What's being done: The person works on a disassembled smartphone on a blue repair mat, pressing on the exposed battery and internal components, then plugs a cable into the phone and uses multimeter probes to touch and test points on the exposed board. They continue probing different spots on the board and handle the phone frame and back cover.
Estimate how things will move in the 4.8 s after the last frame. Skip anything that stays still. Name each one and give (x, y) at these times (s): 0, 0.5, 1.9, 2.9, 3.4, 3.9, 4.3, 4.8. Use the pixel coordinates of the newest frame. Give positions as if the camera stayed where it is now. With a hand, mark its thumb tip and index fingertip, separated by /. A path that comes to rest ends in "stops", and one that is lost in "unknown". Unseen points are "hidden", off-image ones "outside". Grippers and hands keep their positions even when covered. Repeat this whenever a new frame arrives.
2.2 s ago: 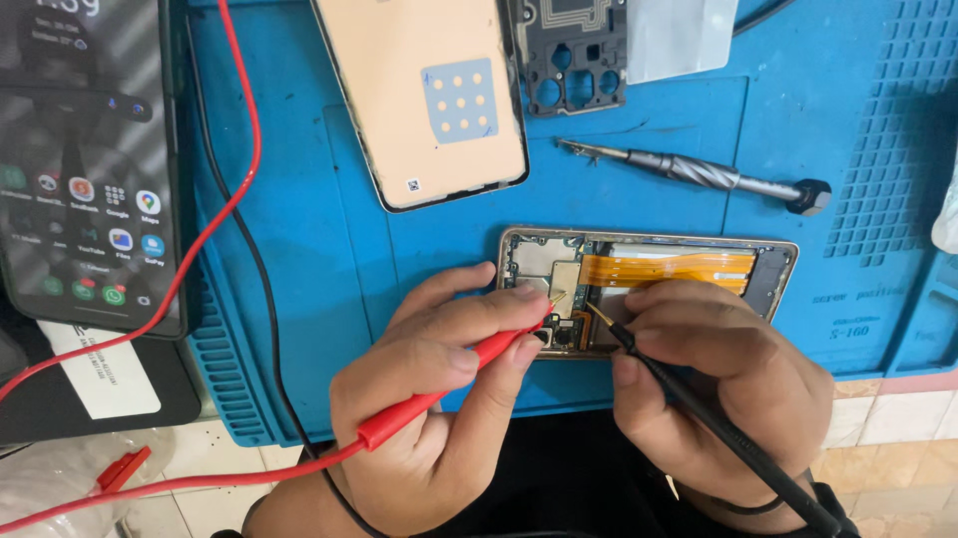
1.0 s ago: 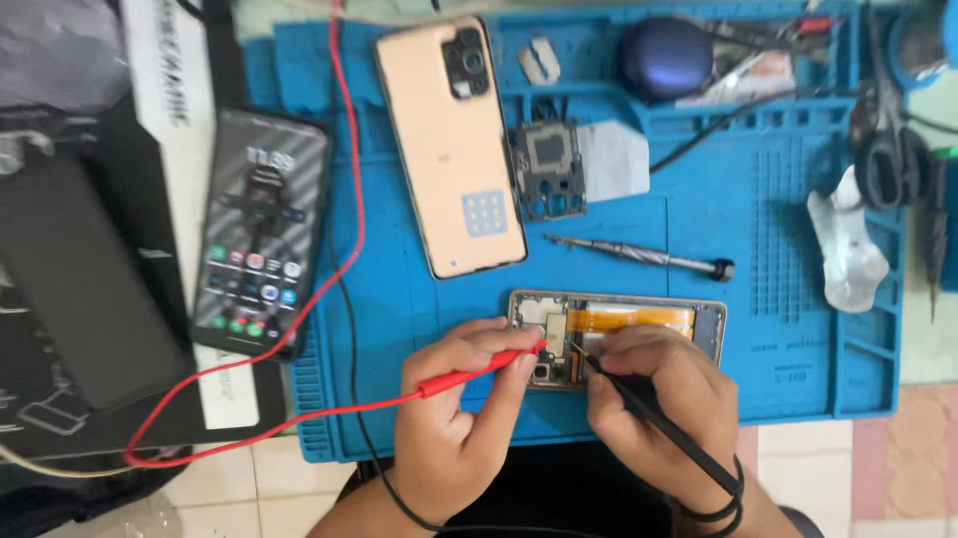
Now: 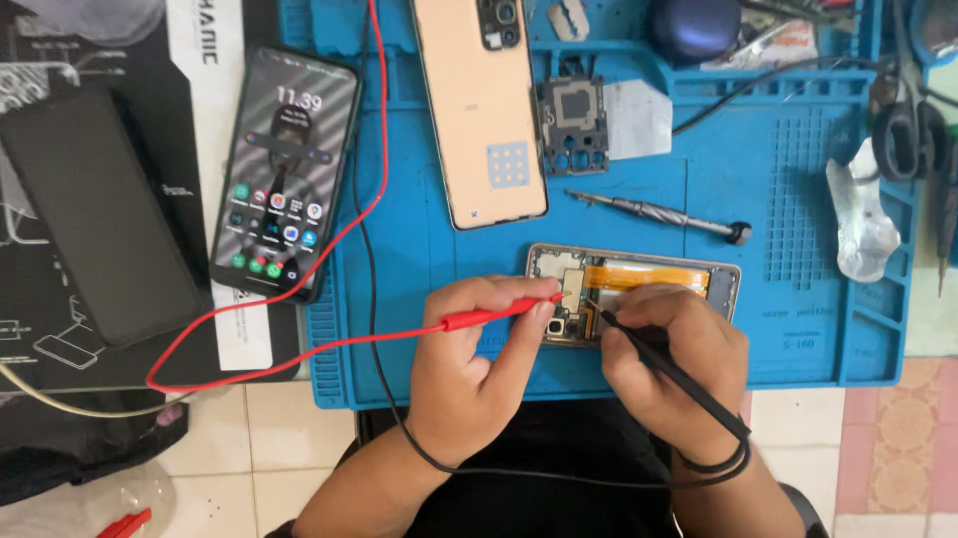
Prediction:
red multimeter probe: (495, 312) (498, 318) (399, 302) (410, 314) (407, 311) (401, 302) (402, 301) (417, 298)
grey charging cable: hidden hidden (922, 348) (922, 348) (782, 384) (737, 324) (730, 327) (746, 332)
left hand: (541, 312)/(503, 294) (544, 312)/(506, 294) (448, 300)/(384, 277) (464, 320)/(402, 289) (462, 314)/(399, 283) (451, 305)/(390, 274) (457, 308)/(394, 268) (471, 307)/(411, 264)
right hand: (610, 328)/(635, 315) (608, 333)/(636, 315) (723, 352)/(733, 339) (737, 390)/(734, 377) (804, 407)/(830, 385) (745, 348)/(758, 335) (736, 343)/(750, 330) (741, 354)/(760, 343)

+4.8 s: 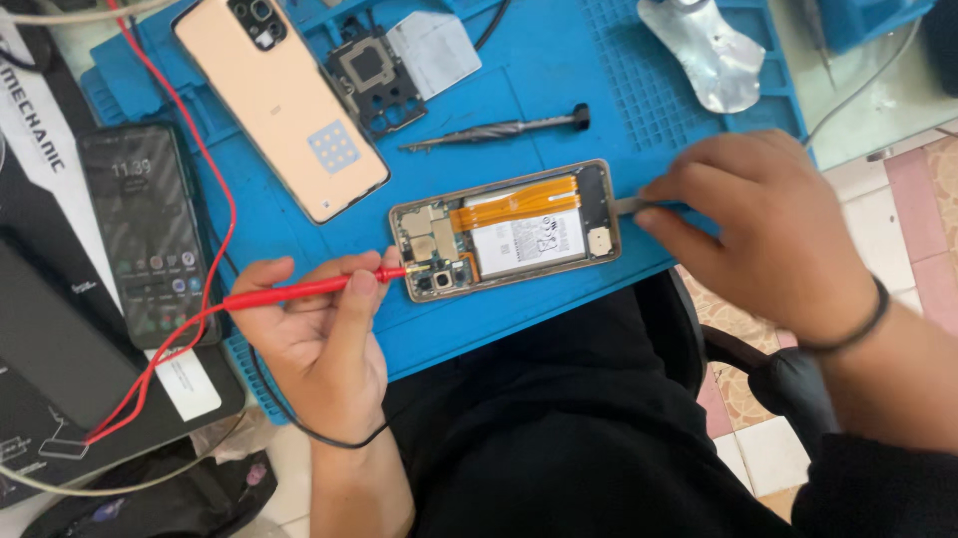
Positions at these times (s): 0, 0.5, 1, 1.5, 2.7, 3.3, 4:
red multimeter probe: (310, 290) (319, 280) (334, 272) (357, 271) (374, 269) (382, 261) (396, 229)
black multimeter probe: hidden hidden (612, 485) (599, 287) (571, 260) (555, 257) (544, 229)
grey charging cable: (632, 205) (602, 231) stops
left hand: (367, 280)/(293, 262) (367, 270)/(292, 251) (386, 267)/(319, 248) (404, 262)/(351, 248) (419, 258)/(383, 244) (428, 252)/(401, 241) (425, 212)/(386, 204)
right hand: (648, 228)/(660, 211) (471, 378)/(454, 361) (543, 428)/(558, 409) (537, 276)/(542, 248) (501, 254)/(501, 235) (494, 255)/(491, 239) (503, 232)/(503, 214)

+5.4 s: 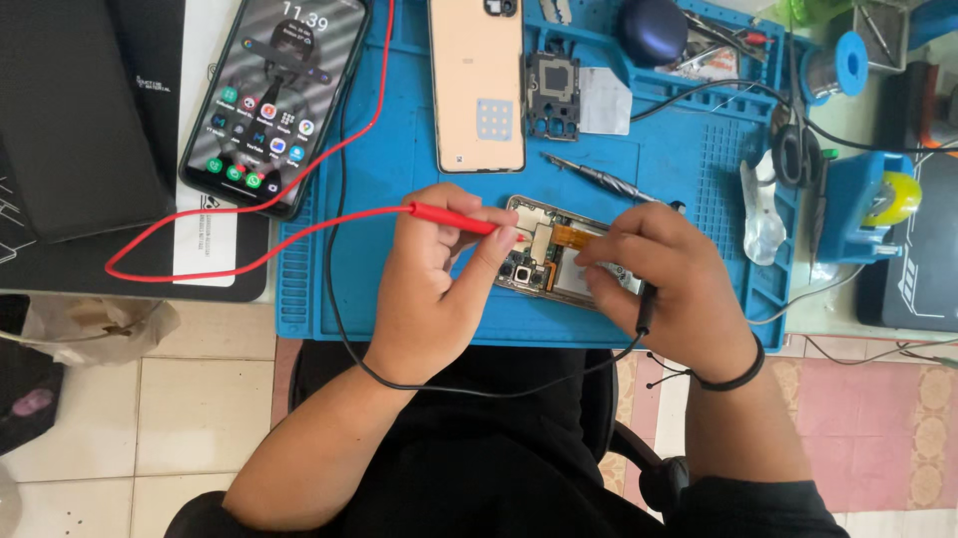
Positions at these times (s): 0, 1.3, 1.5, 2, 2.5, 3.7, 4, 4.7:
red multimeter probe: (463, 223) (447, 225) (448, 225) (436, 226) (432, 227) (419, 229) stops
grey charging cable: (766, 320) (766, 320) (766, 320) (766, 320) (766, 320) (766, 320) (695, 291) (678, 293)
left hand: (506, 239)/(475, 205) (495, 246)/(461, 205) (492, 245)/(457, 204) (482, 245)/(445, 205) (476, 244)/(439, 206) (464, 246)/(428, 207) stops
right hand: (600, 284)/(595, 264) (564, 283)/(561, 268) (560, 283)/(556, 268) (564, 288)/(546, 273) (561, 281)/(543, 273) (601, 279)/(611, 262) (659, 299)/(666, 277) (662, 303)/(667, 286)

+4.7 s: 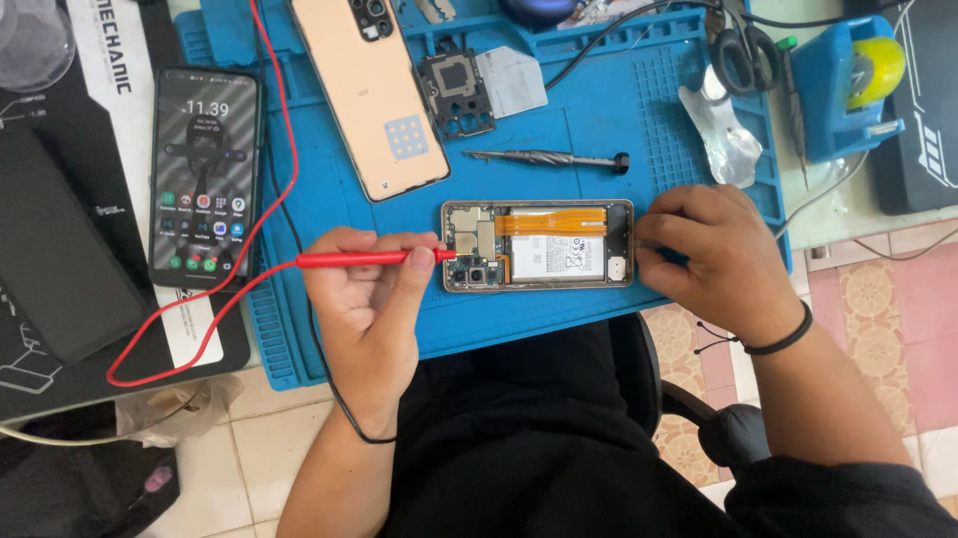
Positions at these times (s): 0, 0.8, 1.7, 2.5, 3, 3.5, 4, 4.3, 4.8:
red multimeter probe: (371, 259) (378, 255) (325, 277) (318, 280) (321, 279) (329, 277) (346, 273) (361, 282) (362, 286)
opened smartphone with exposed board and battery: (537, 247) (538, 243) (558, 290) (555, 289) (570, 250) (548, 244) (538, 241) stops
grey charging cable: (644, 244) (785, 234) stops
left hand: (420, 260)/(373, 236) (431, 257)/(381, 237) (306, 244)/(303, 217) (291, 248)/(306, 228) (287, 253)/(305, 229) (268, 267)/(318, 239) (322, 250)/(348, 250) (383, 248)/(378, 244) (391, 251)/(383, 251)
right hand: (651, 254)/(649, 235) (595, 284)/(615, 218) (618, 305)/(604, 284) (616, 300)/(598, 278) (610, 262)/(606, 224) (580, 237)/(555, 192) (561, 251)/(541, 217) (536, 234)/(533, 229) (528, 235)/(517, 219)

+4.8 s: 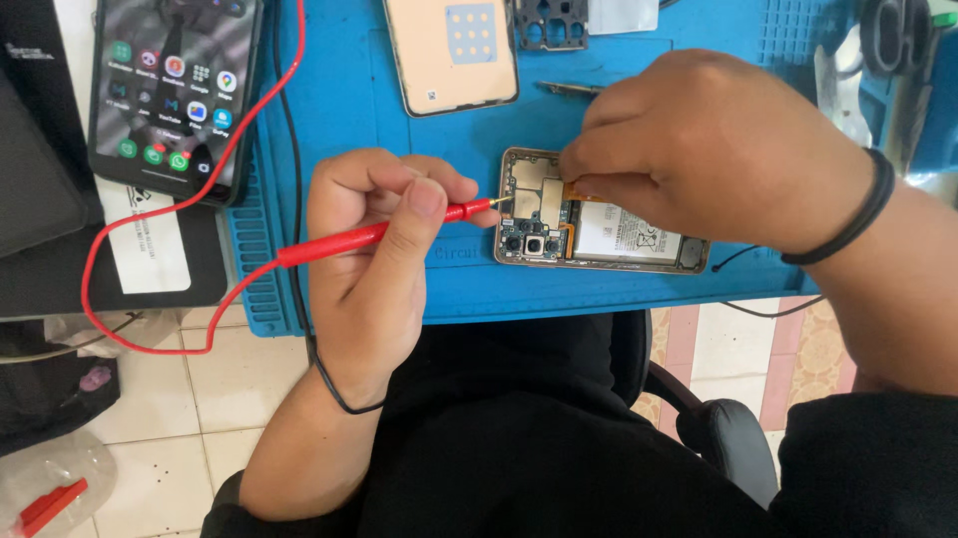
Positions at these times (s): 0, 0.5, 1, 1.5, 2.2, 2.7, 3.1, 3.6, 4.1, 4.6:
right hand: (582, 198)/(572, 177) (577, 200)/(573, 181) (569, 199)/(568, 180) (582, 194)/(575, 175) (654, 215)/(638, 173) (576, 268)/(577, 192) (554, 275)/(566, 200) (551, 264)/(567, 195) (552, 261)/(562, 189) (548, 255)/(569, 191)

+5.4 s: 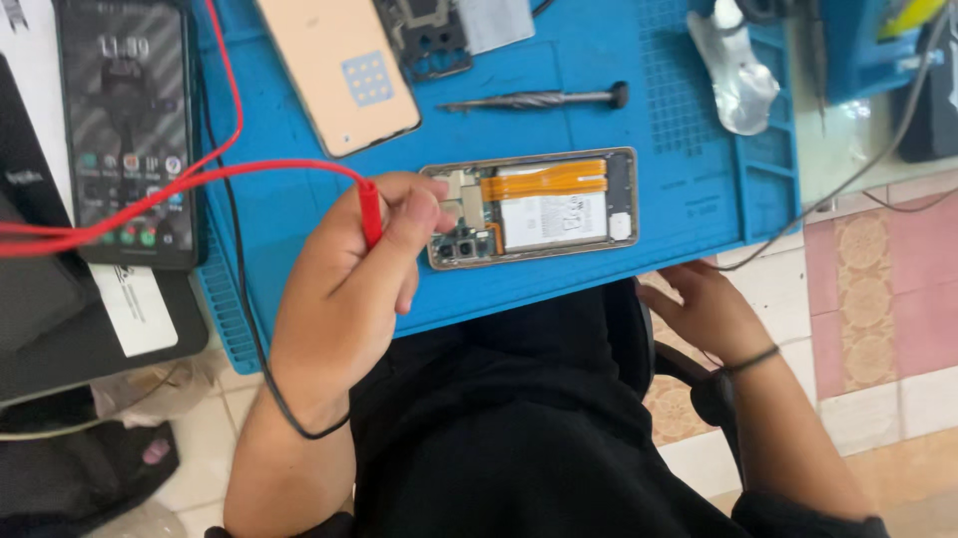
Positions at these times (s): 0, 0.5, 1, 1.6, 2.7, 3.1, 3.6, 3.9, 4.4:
red multimeter probe: (373, 224) (320, 228) (305, 245) (300, 251) (301, 250) (316, 194) (299, 156) (298, 161) (316, 177)
grey charging cable: (756, 254) (784, 266) (782, 248) (790, 210) (736, 193) (710, 178) (729, 193) (730, 192) (728, 183)
left hand: (407, 212)/(435, 213) (347, 189)/(373, 192) (326, 203)/(363, 210) (325, 211)/(359, 212) (327, 228)/(354, 233) (354, 173)/(368, 194) (374, 124)/(393, 154) (376, 118)/(395, 147) (362, 146)/(386, 163)
right hand: (638, 291)/(643, 253) (654, 293)/(669, 258) (716, 256)/(727, 237) (673, 208)/(670, 192) (665, 202)/(661, 188) (644, 202)/(626, 192) (631, 184)/(623, 168) (615, 191)/(616, 162) (613, 190)/(614, 169)

